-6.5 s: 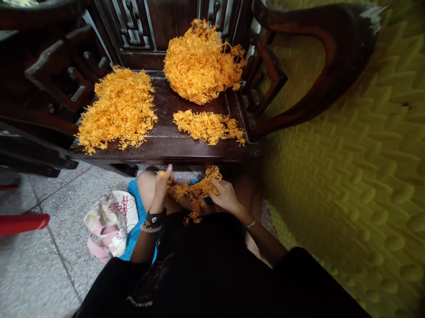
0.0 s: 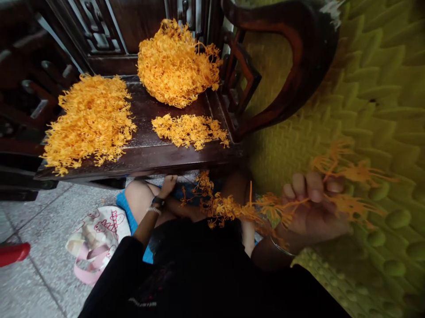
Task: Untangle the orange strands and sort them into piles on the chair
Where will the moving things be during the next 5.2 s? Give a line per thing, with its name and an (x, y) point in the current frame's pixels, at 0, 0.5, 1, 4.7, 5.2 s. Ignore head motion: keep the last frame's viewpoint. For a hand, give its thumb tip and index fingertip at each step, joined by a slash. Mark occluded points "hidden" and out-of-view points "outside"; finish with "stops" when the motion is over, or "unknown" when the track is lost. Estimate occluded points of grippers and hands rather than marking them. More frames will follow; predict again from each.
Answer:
branched orange strand: (266, 207) (254, 209) (253, 208) (227, 213) (228, 216)
left hand: (173, 175)/(177, 182) (191, 216)/(188, 211) (191, 193)/(192, 196) (212, 209)/(207, 221) unknown
right hand: (320, 192)/(327, 192) (306, 189)/(309, 187) (316, 184)/(304, 186) (219, 192)/(219, 208) (227, 175)/(228, 198)

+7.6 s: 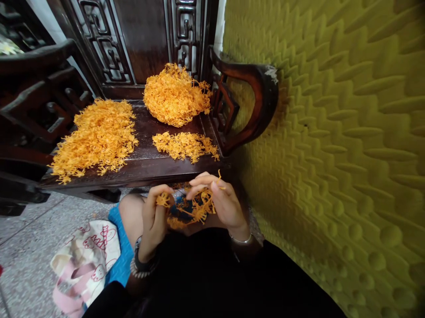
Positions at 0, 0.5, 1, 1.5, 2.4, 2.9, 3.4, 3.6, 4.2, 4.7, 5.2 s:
branched orange strand: (196, 208) (195, 208) (205, 233) (197, 199) (193, 232) (216, 209) (216, 193) (215, 204) (211, 212) (230, 200) (196, 196)
small orange sprig: hidden hidden hidden hidden hidden hidden hidden hidden hidden (87, 204) (161, 144)
left hand: (165, 195)/(171, 190) (181, 212)/(193, 205) (199, 217)/(197, 231) (174, 206)/(184, 208) unknown
right hand: (213, 181)/(190, 184) (211, 175)/(175, 192) (213, 179)/(209, 224) (241, 159)/(231, 189) (231, 173)/(240, 202) (246, 156)/(253, 180) (246, 155)/(253, 168) (249, 155)/(256, 166) (253, 166)/(232, 180) (299, 170)/(267, 184) (252, 153)/(241, 163)

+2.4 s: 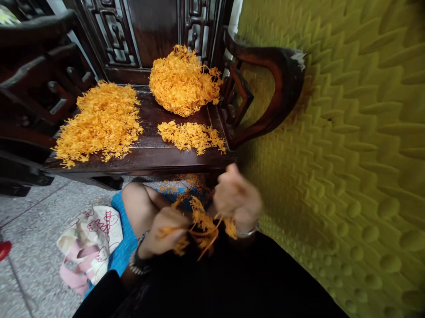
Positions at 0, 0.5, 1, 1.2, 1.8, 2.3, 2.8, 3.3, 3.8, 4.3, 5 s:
branched orange strand: (203, 225) (224, 204) (224, 188) (222, 198) (219, 206) (242, 196) (203, 189) (219, 187) (204, 195) (196, 204) (197, 211)
small orange sprig: hidden hidden hidden hidden hidden (94, 191) (168, 134) hidden hidden hidden hidden
right hand: (247, 167)/(253, 198) (260, 151)/(265, 176) (258, 150)/(265, 164) (262, 151)/(268, 162) (269, 161)/(245, 175) (323, 169)/(284, 182) (266, 148)/(253, 158) (251, 152)/(248, 158) (228, 173)/(215, 157) (199, 191)/(201, 201) (205, 197)/(217, 214)

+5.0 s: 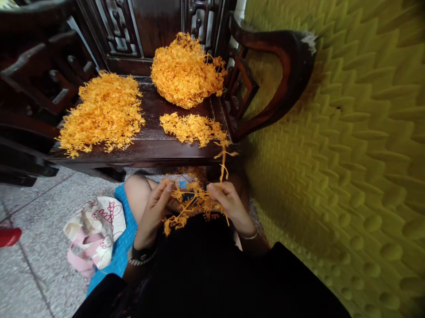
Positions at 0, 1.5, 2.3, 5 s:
branched orange strand: (199, 200) (234, 213) hidden (216, 179)
small orange sprig: hidden (151, 169) (151, 217) hidden
left hand: (176, 186)/(177, 194) (145, 159)/(151, 159) (161, 198)/(158, 219) (160, 185)/(160, 191)
right hand: (208, 186)/(219, 203) (247, 158)/(247, 184) unknown

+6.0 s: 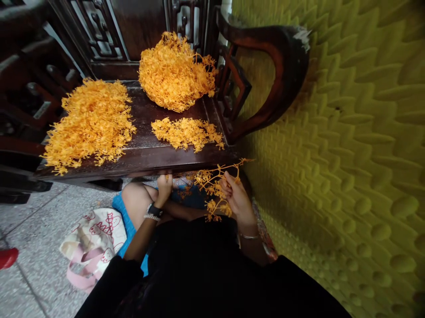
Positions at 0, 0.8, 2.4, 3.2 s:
branched orange strand: (216, 187) (223, 183) (258, 214) (226, 215)
small orange sprig: hidden hidden (74, 212) (192, 209)
right hand: (226, 171)/(228, 188) (242, 164)/(240, 183) (290, 197)/(269, 209) (251, 189)/(245, 203)

